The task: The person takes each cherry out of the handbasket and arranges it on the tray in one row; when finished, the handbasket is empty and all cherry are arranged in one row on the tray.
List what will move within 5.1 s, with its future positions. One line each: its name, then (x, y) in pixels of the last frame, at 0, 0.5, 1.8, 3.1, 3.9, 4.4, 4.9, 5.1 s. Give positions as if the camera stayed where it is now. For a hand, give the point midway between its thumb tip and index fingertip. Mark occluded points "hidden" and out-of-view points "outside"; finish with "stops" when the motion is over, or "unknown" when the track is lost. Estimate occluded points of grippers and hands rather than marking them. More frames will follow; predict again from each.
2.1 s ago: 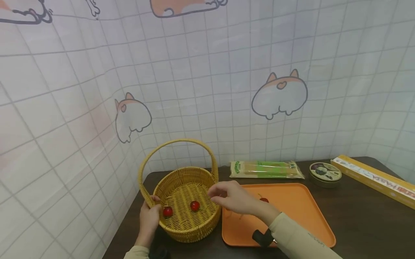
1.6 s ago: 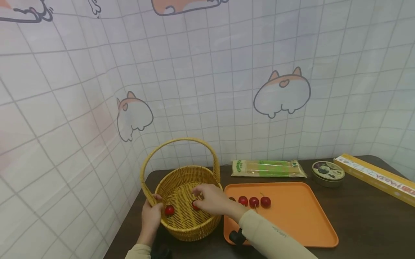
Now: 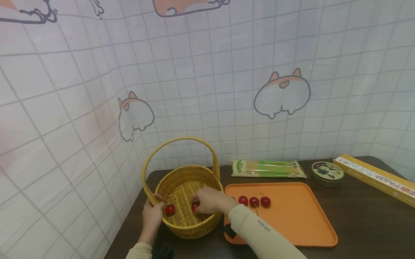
red cherry: (195, 207) (196, 197) (241, 193) (285, 182) (280, 196) (278, 199) stops
right hand: (193, 205) (192, 194) (238, 189) (281, 180) (275, 192) (274, 195) stops

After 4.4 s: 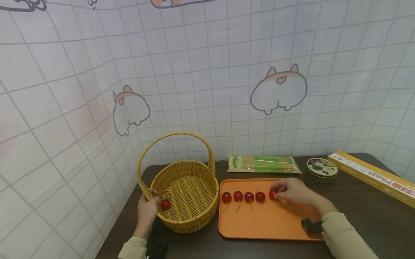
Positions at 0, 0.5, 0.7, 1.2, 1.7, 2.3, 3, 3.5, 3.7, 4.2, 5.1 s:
right hand: (269, 191) (267, 193) (266, 193) (267, 193) (268, 191) (261, 181) (215, 188) (191, 195) (187, 195) (175, 195) (168, 199)

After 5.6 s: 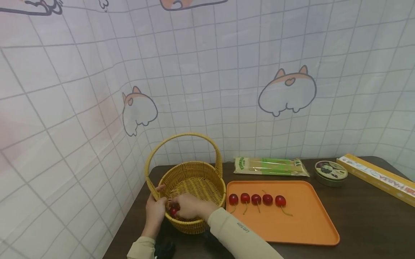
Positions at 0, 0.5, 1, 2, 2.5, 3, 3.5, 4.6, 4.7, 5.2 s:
red cherry: (174, 211) (176, 213) (184, 203) (221, 189) (243, 194) (259, 191) (282, 184) (295, 198) (294, 199) (293, 201)
right hand: (173, 208) (175, 213) (181, 202) (216, 187) (236, 191) (253, 189) (275, 182) (289, 196) stops

